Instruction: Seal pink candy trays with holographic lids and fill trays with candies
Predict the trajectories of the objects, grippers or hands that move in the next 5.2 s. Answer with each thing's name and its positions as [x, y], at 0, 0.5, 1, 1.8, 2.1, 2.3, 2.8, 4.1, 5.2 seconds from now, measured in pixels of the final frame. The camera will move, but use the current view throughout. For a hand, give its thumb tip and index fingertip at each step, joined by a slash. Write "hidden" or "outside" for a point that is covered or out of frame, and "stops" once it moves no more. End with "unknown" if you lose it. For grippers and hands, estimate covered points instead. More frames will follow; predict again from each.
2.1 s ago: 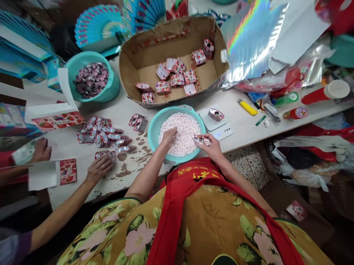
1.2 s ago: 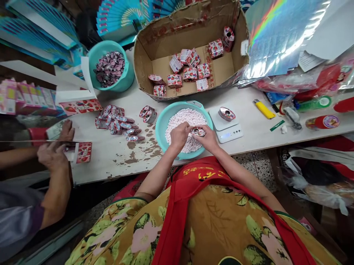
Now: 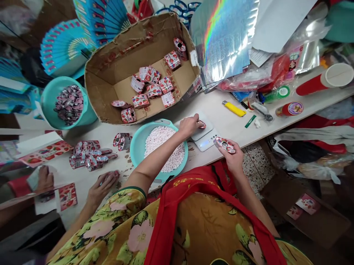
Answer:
strawberry-print candy tin: [201, 124] [201, 124] [201, 124] [201, 124] [201, 124] [201, 124] [201, 124] [199, 116] hidden
strawberry-print candy tin: [225, 145] [228, 153] [225, 160] [227, 156] [222, 160] [221, 159] [214, 154] [204, 125] hidden
left hand: [203, 126]/[197, 123] [149, 123]/[155, 128] [172, 149]/[170, 149] [164, 129]/[165, 133] [168, 152]/[170, 151] [167, 147]/[169, 145] [210, 150]/[210, 148] [199, 123]/[199, 121] unknown
right hand: [219, 148]/[225, 140] [221, 156]/[228, 148] [219, 162]/[225, 154] [220, 159]/[227, 151] [216, 163]/[222, 155] [215, 163]/[221, 155] [206, 156]/[212, 148] [215, 136]/[221, 130] [161, 99]/[169, 95]

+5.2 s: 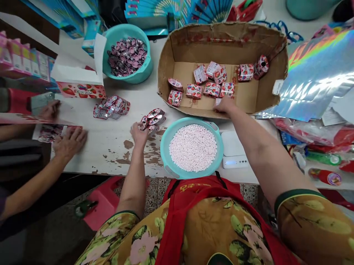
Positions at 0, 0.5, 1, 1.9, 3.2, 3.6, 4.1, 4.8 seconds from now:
strawberry-print candy tin: [219, 104] [248, 137] [206, 160] [196, 148] [199, 150] [220, 150] [237, 143] [234, 144]
strawberry-print candy tin: [194, 91] [194, 91] [194, 91] [194, 91] [194, 91] [194, 91] [201, 95] [210, 172]
right hand: [214, 102]/[222, 102] [250, 138]/[249, 127] [202, 166]/[205, 157] [193, 155]/[196, 150] [195, 157]/[198, 147] [215, 155]/[220, 146] [235, 147]/[241, 140] [206, 178]/[209, 167]

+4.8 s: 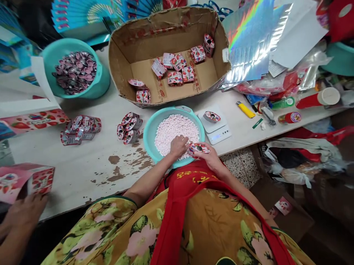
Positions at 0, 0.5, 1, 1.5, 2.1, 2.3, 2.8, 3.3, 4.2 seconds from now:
strawberry-print candy tin: [212, 117] [212, 117] [212, 117] [212, 117] [212, 117] [212, 117] [212, 117] [214, 118] [179, 105]
strawberry-print candy tin: [199, 149] [183, 143] [182, 139] [183, 137] [184, 138] [186, 138] [191, 148] [228, 147] [218, 121]
left hand: [190, 141]/[188, 141] [171, 127]/[172, 132] [167, 118]/[171, 127] [171, 115]/[174, 127] [177, 116]/[177, 129] [185, 120]/[182, 131] [171, 123]/[169, 129] [212, 116]/[210, 117] [177, 112]/[176, 110]
right hand: [194, 154]/[196, 145] [179, 148]/[179, 140] [176, 143]/[177, 136] [178, 142]/[179, 135] [179, 143]/[179, 136] [179, 143]/[181, 138] [186, 154]/[186, 145] [221, 149]/[223, 142] [214, 123]/[219, 117]

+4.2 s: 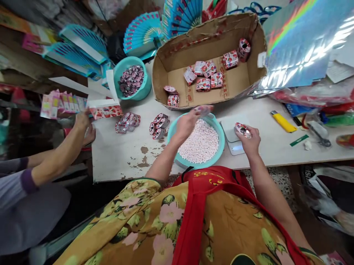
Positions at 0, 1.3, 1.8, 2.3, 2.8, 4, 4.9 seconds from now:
strawberry-print candy tin: [202, 110] hidden [155, 144] stops
strawberry-print candy tin: [173, 101] [193, 112] [218, 155] [209, 150] [203, 144] [199, 137] [214, 152]
left hand: [200, 117]/[199, 115] [189, 113]/[188, 113] [209, 142]/[205, 140] [199, 133]/[199, 136] [199, 124]/[197, 132] [196, 116]/[196, 128] [201, 129]/[198, 133]
right hand: [238, 133]/[245, 126] [211, 142]/[219, 125] [210, 160]/[214, 152] [204, 153]/[206, 145] [199, 147]/[201, 142] [198, 143]/[200, 137] [206, 156]/[208, 147]

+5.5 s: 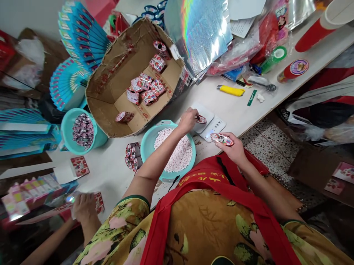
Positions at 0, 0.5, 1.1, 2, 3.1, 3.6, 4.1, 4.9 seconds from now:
strawberry-print candy tin: [200, 119] [200, 119] [200, 119] [181, 113] [176, 150] [103, 170] [109, 175] [105, 176]
strawberry-print candy tin: [222, 138] [226, 141] [231, 141] [211, 123] [184, 121] [184, 120] [198, 115] [180, 136]
left hand: [194, 119]/[199, 117] [195, 120]/[199, 117] [183, 117]/[184, 117] [185, 117]/[178, 108] [173, 138]/[179, 138] [119, 168]/[119, 172] [134, 157]/[134, 162] [168, 140]/[173, 140]
right hand: [216, 143]/[219, 135] [219, 144]/[223, 136] [225, 143]/[230, 135] [209, 127]/[211, 118] [187, 152]/[193, 143] [185, 129]/[188, 115] [213, 112]/[213, 107] [179, 141]/[178, 134]

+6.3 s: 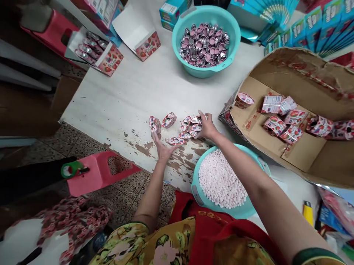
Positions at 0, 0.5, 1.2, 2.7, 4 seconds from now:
strawberry-print candy tin: [244, 100] [244, 100] [258, 109] [237, 199] [252, 203]
bunch of strawberry-print candy tins: [187, 129] [155, 118] [158, 116] stops
left hand: [178, 143]/[152, 130] [171, 134]/[144, 123] [263, 113]/[261, 108] [264, 195]/[250, 190] [291, 197]/[267, 196]
right hand: [194, 139]/[197, 111] [168, 125]/[168, 105] [296, 180]/[306, 173] [231, 202]/[236, 192] [245, 204]/[250, 195]

